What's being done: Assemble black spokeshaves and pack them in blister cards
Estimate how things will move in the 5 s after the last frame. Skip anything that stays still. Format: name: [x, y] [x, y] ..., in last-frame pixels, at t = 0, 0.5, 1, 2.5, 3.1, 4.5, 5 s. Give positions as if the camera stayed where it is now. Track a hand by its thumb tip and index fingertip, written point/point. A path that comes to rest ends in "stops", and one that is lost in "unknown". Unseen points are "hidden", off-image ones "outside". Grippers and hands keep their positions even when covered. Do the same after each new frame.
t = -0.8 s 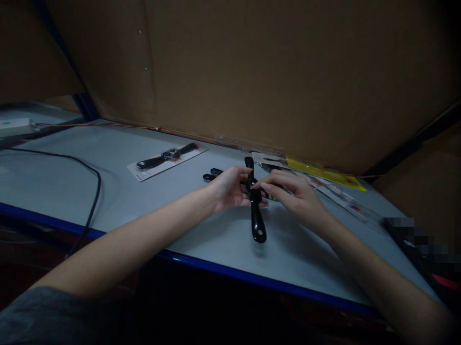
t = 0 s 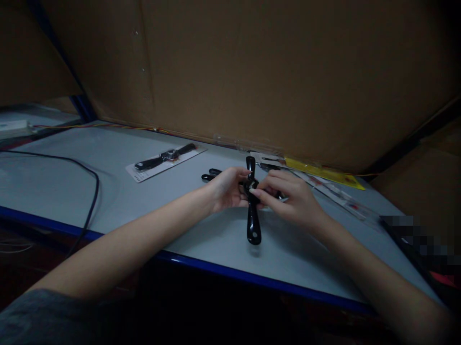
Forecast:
left hand: [253, 176]/[260, 180] [253, 176]/[262, 181] [254, 173]/[265, 182] [253, 173]/[261, 180] [253, 185]/[262, 184] [259, 205]/[267, 190] [260, 202]/[268, 187]
right hand: [257, 193]/[259, 199] [257, 192]/[255, 190] [251, 199]/[247, 180] [261, 194]/[245, 188] [257, 188]/[263, 193] [257, 183]/[263, 198] [262, 192]/[252, 183]

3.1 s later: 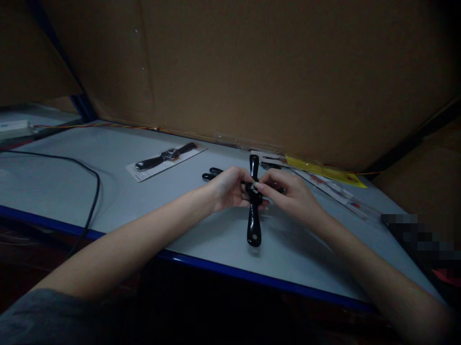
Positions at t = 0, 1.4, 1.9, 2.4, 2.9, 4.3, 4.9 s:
left hand: [254, 184]/[262, 183] [259, 204]/[268, 189] [261, 201]/[269, 186] [260, 204]/[268, 188] [261, 207]/[268, 191] stops
right hand: [258, 187]/[263, 192] [257, 182]/[264, 197] [263, 191]/[252, 182] [264, 190]/[254, 182] [257, 192]/[262, 192] [254, 192]/[264, 201] [256, 183]/[265, 200]

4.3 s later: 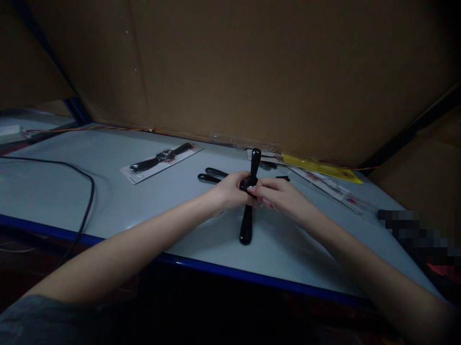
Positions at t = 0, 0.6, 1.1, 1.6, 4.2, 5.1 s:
assembled black spokeshave: [251, 194] [251, 195] [250, 195] [252, 196] [246, 189] [248, 185]
clear plastic blister shell: hidden hidden hidden hidden [273, 170] [251, 195]
left hand: [260, 207]/[263, 189] [258, 205]/[264, 192] [256, 206]/[263, 190] [260, 205]/[264, 187] [255, 160]/[257, 174] [254, 169]/[263, 170]
right hand: [250, 191]/[261, 200] [252, 183]/[261, 200] [254, 195]/[255, 192] [253, 187]/[257, 187] [279, 162]/[282, 173] [262, 169]/[258, 167]

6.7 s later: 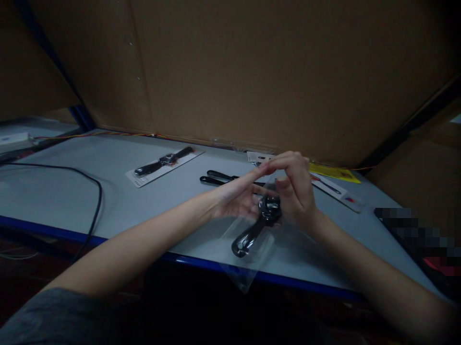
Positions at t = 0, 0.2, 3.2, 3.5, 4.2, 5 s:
assembled black spokeshave: [267, 213] [270, 211] [229, 210] [226, 211] [228, 205] [225, 215]
clear plastic blister shell: [263, 221] [268, 220] [225, 215] [222, 215] [224, 210] [221, 218]
yellow and white backing card: [326, 189] [326, 189] [330, 190] [344, 183] [382, 165] [268, 165]
left hand: [270, 164]/[284, 202] [288, 222]/[281, 199] [244, 210]/[248, 200] [241, 213]/[245, 204] [243, 202]/[247, 197] [241, 221]/[255, 208]
right hand: [283, 179]/[267, 177] [295, 163]/[279, 171] [321, 182]/[337, 176] unknown

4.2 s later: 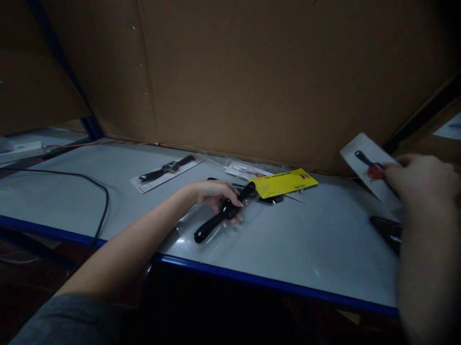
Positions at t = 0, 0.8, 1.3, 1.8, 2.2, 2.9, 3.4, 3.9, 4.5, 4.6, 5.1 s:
assembled black spokeshave: [228, 211] [224, 220] [224, 218] [221, 208] [223, 209] [222, 210] [223, 214] [225, 213] [208, 224] [194, 231] hidden
clear plastic blister shell: [223, 216] [220, 223] [220, 221] [216, 212] [218, 212] [216, 213] [217, 217] [217, 218] [197, 223] [187, 232] [170, 245]
yellow and white backing card: [376, 174] [267, 173] [308, 162] [330, 147] [340, 144] [339, 145] [340, 146] [291, 168] [258, 193] [245, 198] [227, 211]
left hand: [241, 208]/[246, 204] [239, 226]/[253, 214] [239, 221]/[250, 211] [232, 209]/[246, 202] [235, 212]/[254, 203] [235, 212]/[255, 205] [233, 217]/[253, 206] [240, 209]/[255, 203] [249, 182]/[256, 197] [250, 182]/[257, 199] [250, 198]/[256, 204]
right hand: [380, 163]/[389, 162] [279, 179]/[275, 176] [310, 168]/[300, 165] [332, 160]/[314, 163] [341, 155]/[322, 162] [335, 156]/[323, 164] [337, 155]/[326, 162] [298, 175]/[284, 177] [294, 159]/[285, 158] [279, 168]/[276, 158] [265, 179]/[261, 167]

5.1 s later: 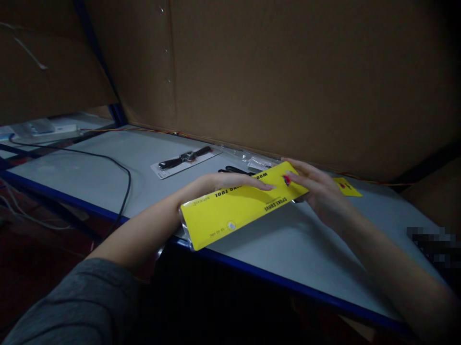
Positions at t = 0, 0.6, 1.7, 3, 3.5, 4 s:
clear plastic blister shell: [186, 228] [228, 183] hidden [173, 155] stops
yellow and white backing card: [243, 203] [283, 173] [291, 173] [173, 158] stops
yellow and white backing card: [341, 186] [341, 186] [341, 186] [327, 181] [346, 188] [348, 186]
left hand: [269, 192]/[274, 199] [256, 145]/[263, 169] [258, 176]/[262, 173] [176, 158]/[169, 152] [215, 162]/[213, 153] [241, 176]/[241, 176]
right hand: [287, 174]/[282, 161] [323, 162]/[320, 156] unknown

